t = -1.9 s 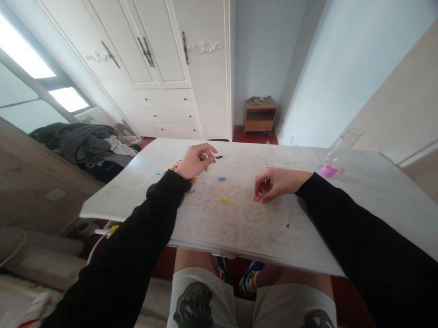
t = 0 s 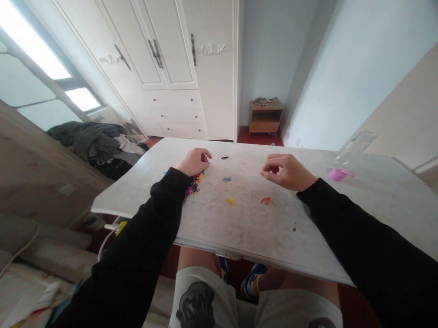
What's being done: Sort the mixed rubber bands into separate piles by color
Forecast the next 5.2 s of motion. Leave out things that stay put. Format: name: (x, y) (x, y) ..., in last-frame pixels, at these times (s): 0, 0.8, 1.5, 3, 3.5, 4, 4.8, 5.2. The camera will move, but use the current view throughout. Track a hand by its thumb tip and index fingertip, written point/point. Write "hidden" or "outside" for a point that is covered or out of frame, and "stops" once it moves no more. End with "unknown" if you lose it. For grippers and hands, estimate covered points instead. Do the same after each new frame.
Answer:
yellow rubber band: hidden hidden hidden hidden (210, 161) (230, 194) (231, 197) (229, 200)
left hand: (206, 164)/(211, 161) (218, 162)/(218, 159) (219, 168)/(223, 167) (206, 165)/(208, 164) (211, 162)/(213, 161) (235, 197)/(238, 186) (236, 199)/(240, 189) (215, 154)/(213, 154)

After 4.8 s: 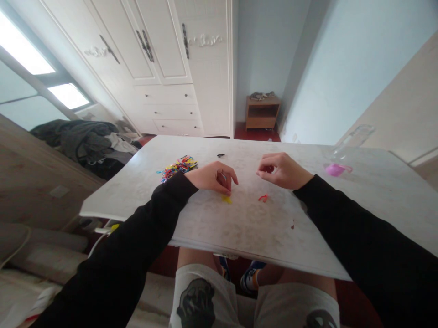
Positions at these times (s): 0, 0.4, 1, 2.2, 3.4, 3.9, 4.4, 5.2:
blue rubber band: hidden hidden hidden (189, 157) (223, 177) stops
left hand: (233, 198)/(236, 187) (210, 152)/(208, 152) (187, 157)/(193, 153) (189, 158)/(193, 154) (213, 160)/(217, 160) (194, 166)/(205, 163) (196, 168)/(203, 163) (196, 168)/(198, 167)

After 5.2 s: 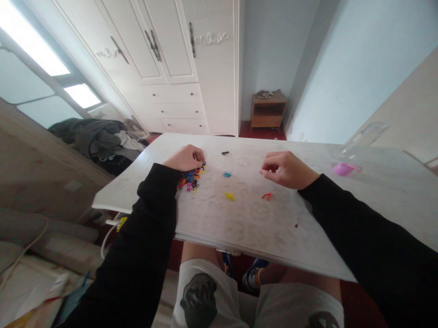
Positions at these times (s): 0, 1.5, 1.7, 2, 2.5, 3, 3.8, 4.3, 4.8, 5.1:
red rubber band: hidden hidden (202, 159) (215, 162) (228, 170) (230, 174) (269, 194) (263, 196) (269, 198) hidden
left hand: (200, 165)/(203, 164) (200, 162)/(202, 157) (203, 162)/(205, 156) (216, 164)/(214, 157) (228, 171)/(222, 163) (231, 176)/(226, 167) (224, 158)/(222, 152) (223, 158)/(222, 153) (210, 160)/(211, 159) (201, 164)/(205, 164)
right hand: (262, 171)/(267, 176) (262, 172)/(266, 177) (262, 173)/(266, 178) (261, 173)/(266, 177) (253, 181)/(248, 177) (243, 198)/(228, 181) (257, 189)/(274, 196) (260, 193)/(265, 197) (255, 185)/(265, 189) (254, 181)/(263, 185)

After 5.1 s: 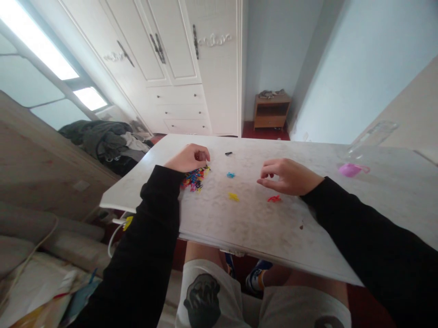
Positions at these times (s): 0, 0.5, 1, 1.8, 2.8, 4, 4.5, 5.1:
pink rubber band: hidden hidden hidden (211, 162) (250, 163) (282, 162) stops
left hand: (205, 165)/(208, 164) (209, 177)/(211, 171) (204, 180)/(211, 175) (212, 166)/(213, 157) (250, 165)/(242, 159) (240, 158)/(239, 159) (220, 160)/(217, 161) (213, 170)/(218, 167)
right hand: (258, 182)/(267, 185) (258, 183)/(267, 186) (258, 185)/(267, 188) (257, 182)/(268, 188) (255, 171)/(253, 168) (284, 160)/(281, 162) (282, 161)/(282, 162) (279, 160)/(282, 162)

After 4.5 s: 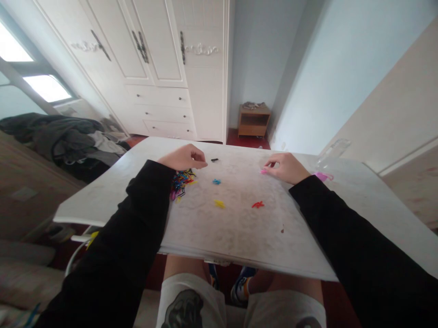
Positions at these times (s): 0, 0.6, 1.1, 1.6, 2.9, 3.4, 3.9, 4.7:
yellow rubber band: hidden (200, 175) (218, 194) (221, 201) (219, 202) hidden hidden hidden
pink rubber band: hidden hidden hidden hidden hidden hidden (173, 150) (227, 160)
left hand: (207, 167)/(203, 168) (198, 177)/(204, 174) (221, 196)/(225, 187) (223, 203)/(228, 195) (179, 153)/(184, 146) unknown
right hand: (265, 169)/(265, 170) (262, 168)/(264, 170) (262, 168)/(263, 170) (262, 168)/(263, 171) (261, 168)/(261, 171) (260, 169)/(260, 172) (260, 169)/(260, 172) (247, 178)/(237, 171)

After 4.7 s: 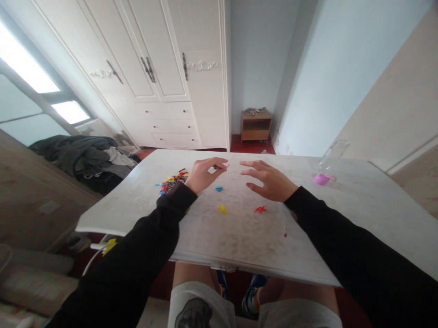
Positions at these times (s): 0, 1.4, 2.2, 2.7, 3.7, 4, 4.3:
pink rubber band: (228, 167) (266, 174) (266, 176) hidden hidden hidden hidden
red rubber band: hidden hidden hidden (201, 185) (227, 183) stops
left hand: (225, 169)/(227, 165) (210, 158)/(211, 154) (205, 165)/(202, 167) (202, 188)/(201, 184) (225, 186)/(221, 181) (227, 188)/(223, 183) (228, 188)/(223, 182)
right hand: (248, 184)/(238, 177) (267, 173)/(265, 175) (266, 170)/(263, 172) (265, 170)/(263, 172) (242, 195)/(235, 189) (240, 202)/(228, 191) (240, 202)/(229, 192)

